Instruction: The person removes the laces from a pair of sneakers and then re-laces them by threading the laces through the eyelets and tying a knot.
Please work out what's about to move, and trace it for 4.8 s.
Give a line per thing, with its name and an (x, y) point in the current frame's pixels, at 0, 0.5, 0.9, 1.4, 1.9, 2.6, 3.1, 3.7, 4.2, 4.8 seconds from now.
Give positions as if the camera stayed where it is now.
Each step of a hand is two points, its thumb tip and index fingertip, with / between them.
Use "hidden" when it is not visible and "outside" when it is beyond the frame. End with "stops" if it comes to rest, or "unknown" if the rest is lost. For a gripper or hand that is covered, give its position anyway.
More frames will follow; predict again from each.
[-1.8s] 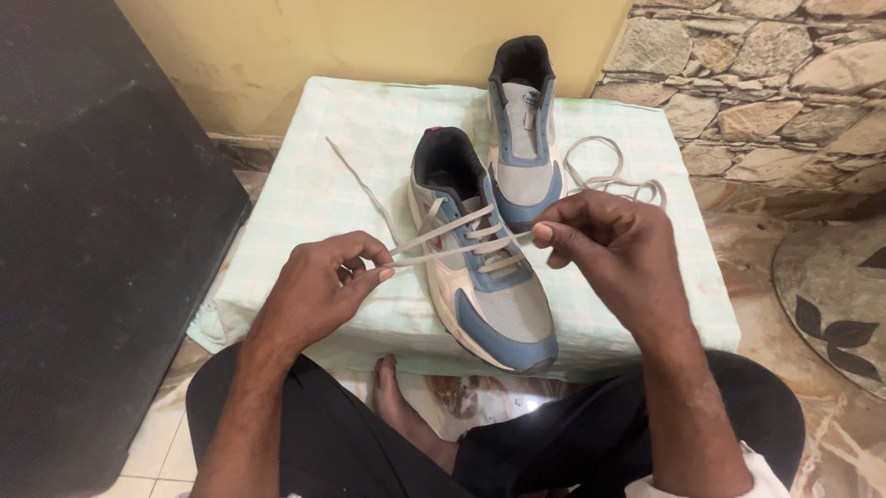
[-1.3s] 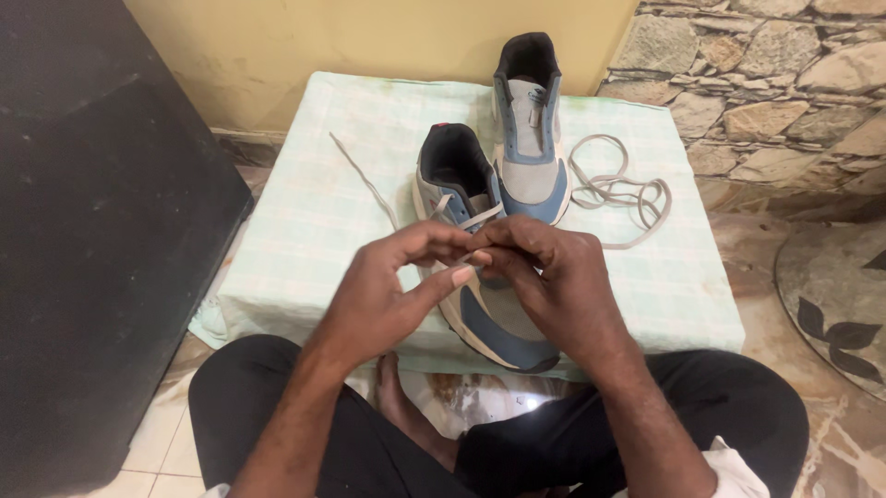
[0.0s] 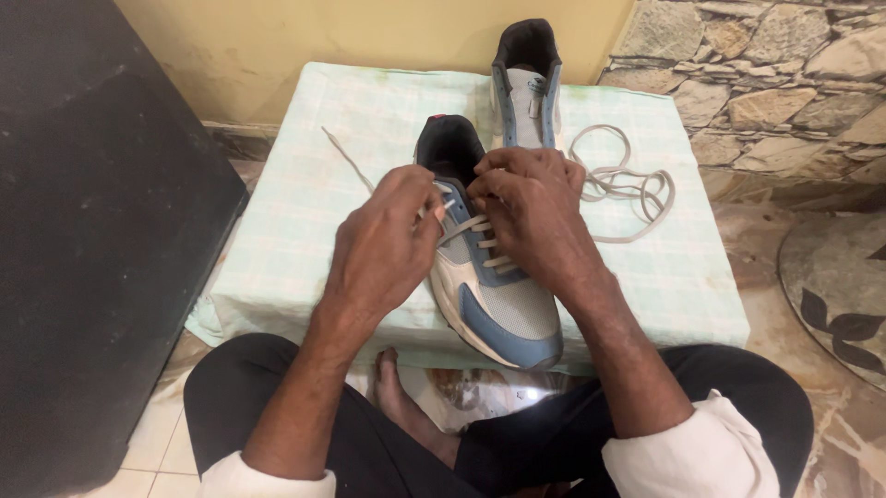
grey and blue laced sneaker: (487, 253) (490, 254) (488, 253) (486, 253) (487, 255) (479, 254) (480, 255) (482, 258) (484, 259) (486, 271)
left hand: (433, 210)/(432, 198) (443, 208)/(442, 209) (438, 208)/(444, 203) (456, 213)/(437, 205) (447, 222)/(454, 184) (435, 194)/(434, 198) (437, 193)/(434, 197) (443, 196)/(440, 199) (447, 197)/(441, 202) (504, 181)/(494, 183)
right hand: (481, 203)/(473, 192) (476, 217)/(474, 199) (476, 216)/(470, 194) (471, 210)/(476, 197) (500, 191)/(492, 189) (616, 85)/(625, 86) (675, 82)/(681, 78) (468, 207)/(470, 204) (504, 161)/(510, 160) (509, 161)/(515, 153)

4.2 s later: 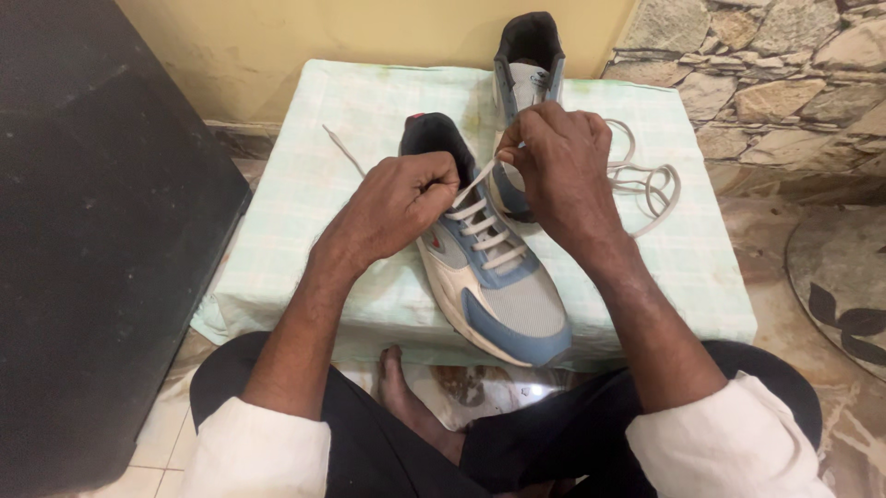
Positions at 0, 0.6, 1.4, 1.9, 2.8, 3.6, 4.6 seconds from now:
left hand: (447, 187)/(441, 193) (504, 169)/(494, 173) (464, 169)/(461, 140) (504, 169)/(502, 160) (505, 197)/(490, 189) (487, 165)/(471, 166) (477, 178)/(463, 190)
right hand: (504, 151)/(510, 149) (509, 149)/(515, 141) (587, 158)/(588, 152) (538, 164)/(541, 152) (513, 183)/(512, 175) (497, 189)/(505, 172) (502, 193)/(505, 173)

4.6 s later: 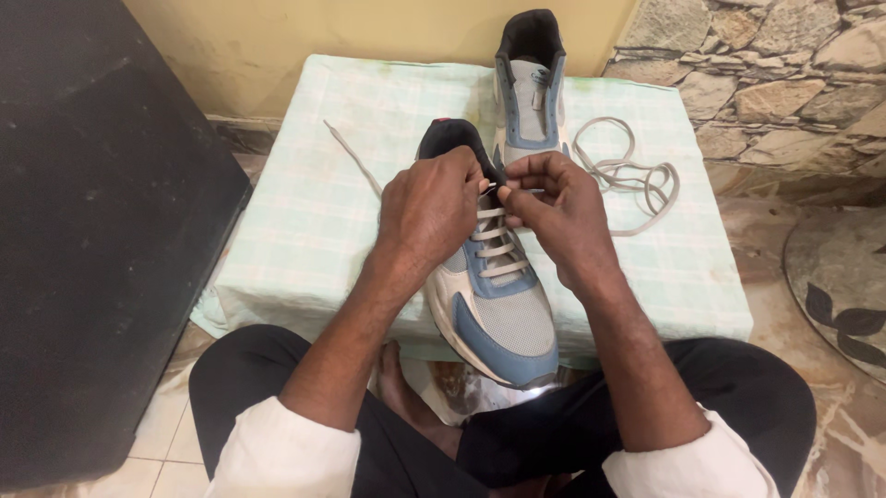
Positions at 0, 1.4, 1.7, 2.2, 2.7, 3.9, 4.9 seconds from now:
left hand: (480, 179)/(466, 190) (479, 187)/(480, 192) (483, 185)/(476, 169) (484, 188)/(495, 150) (469, 189)/(496, 171) (472, 204)/(460, 151) (436, 180)/(442, 176)
right hand: (505, 194)/(509, 174) (504, 189)/(502, 188) (502, 187)/(502, 188) (501, 186)/(502, 189) (576, 156)/(578, 158) (585, 160)/(589, 153) (508, 178)/(518, 178)

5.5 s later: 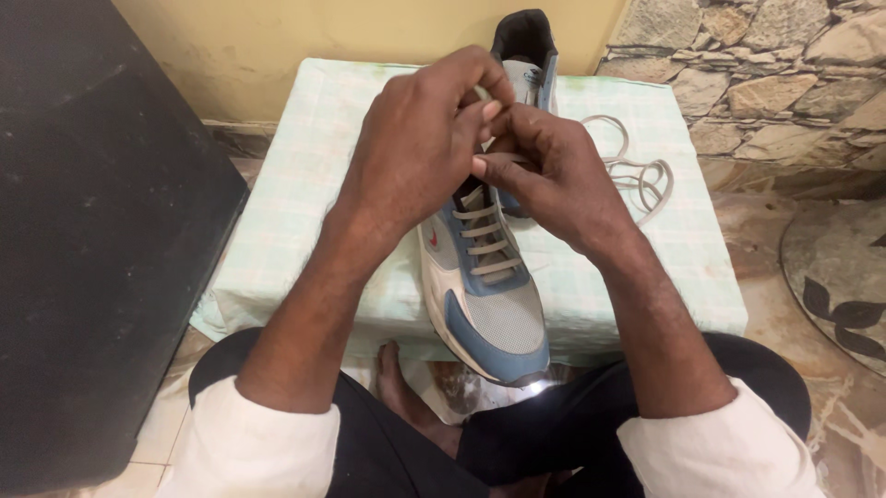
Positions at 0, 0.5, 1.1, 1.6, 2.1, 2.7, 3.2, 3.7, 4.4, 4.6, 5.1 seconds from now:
left hand: (487, 98)/(496, 98) (481, 128)/(461, 119) (491, 159)/(488, 163) (458, 128)/(467, 138) (457, 170)/(467, 159) (469, 163)/(469, 161) (489, 179)/(478, 189) (478, 156)/(472, 188) (482, 162)/(479, 181) (482, 170)/(472, 190) (482, 155)/(475, 168)
right hand: (483, 163)/(478, 151) (526, 83)/(516, 111) (571, 35)/(551, 65) (595, 66)/(595, 76) (507, 188)/(510, 190) (492, 139)/(506, 152) (432, 97)/(458, 128) (469, 146)/(453, 107) (527, 168)/(524, 130) (485, 182)/(483, 137) (482, 171)/(491, 147)

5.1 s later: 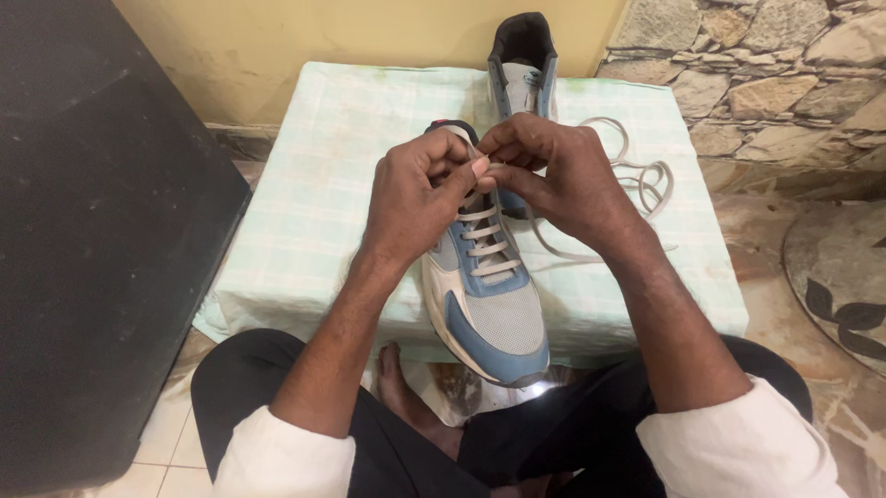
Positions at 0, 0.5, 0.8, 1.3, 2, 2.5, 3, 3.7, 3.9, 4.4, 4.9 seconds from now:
left hand: (482, 159)/(475, 172) (486, 162)/(475, 173) (489, 159)/(475, 170) (485, 154)/(476, 163) (420, 136)/(417, 117) (268, 97)/(268, 83) (241, 94)/(231, 76) (308, 161)/(302, 129) (331, 133)/(315, 107) (464, 175)/(460, 166) (455, 172)/(448, 193)
right hand: (481, 175)/(491, 151) (493, 173)/(499, 155) (501, 163)/(506, 151) (489, 157)/(491, 135) (526, 147)/(530, 162) (554, 142)/(548, 153) (611, 117)/(592, 134) (604, 150)/(609, 180) (573, 187)/(574, 187) (516, 265)/(506, 246) (515, 268)/(522, 258)

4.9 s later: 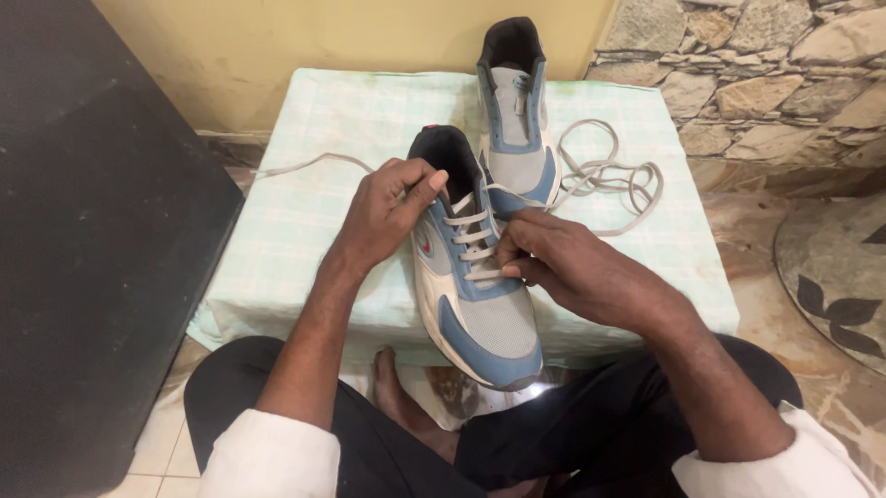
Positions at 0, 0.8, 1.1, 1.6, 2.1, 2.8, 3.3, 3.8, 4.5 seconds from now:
left hand: (444, 175)/(437, 197) (436, 161)/(423, 196) (428, 160)/(430, 189) (409, 157)/(431, 189) (416, 159)/(432, 191) stops
right hand: (505, 271)/(511, 261) (507, 281)/(512, 262) (505, 270)/(505, 254) (449, 209)/(447, 195) (458, 205)/(462, 199) (452, 209)/(461, 201) (455, 199)/(471, 199) (456, 195)/(471, 191) (452, 196)/(464, 188)

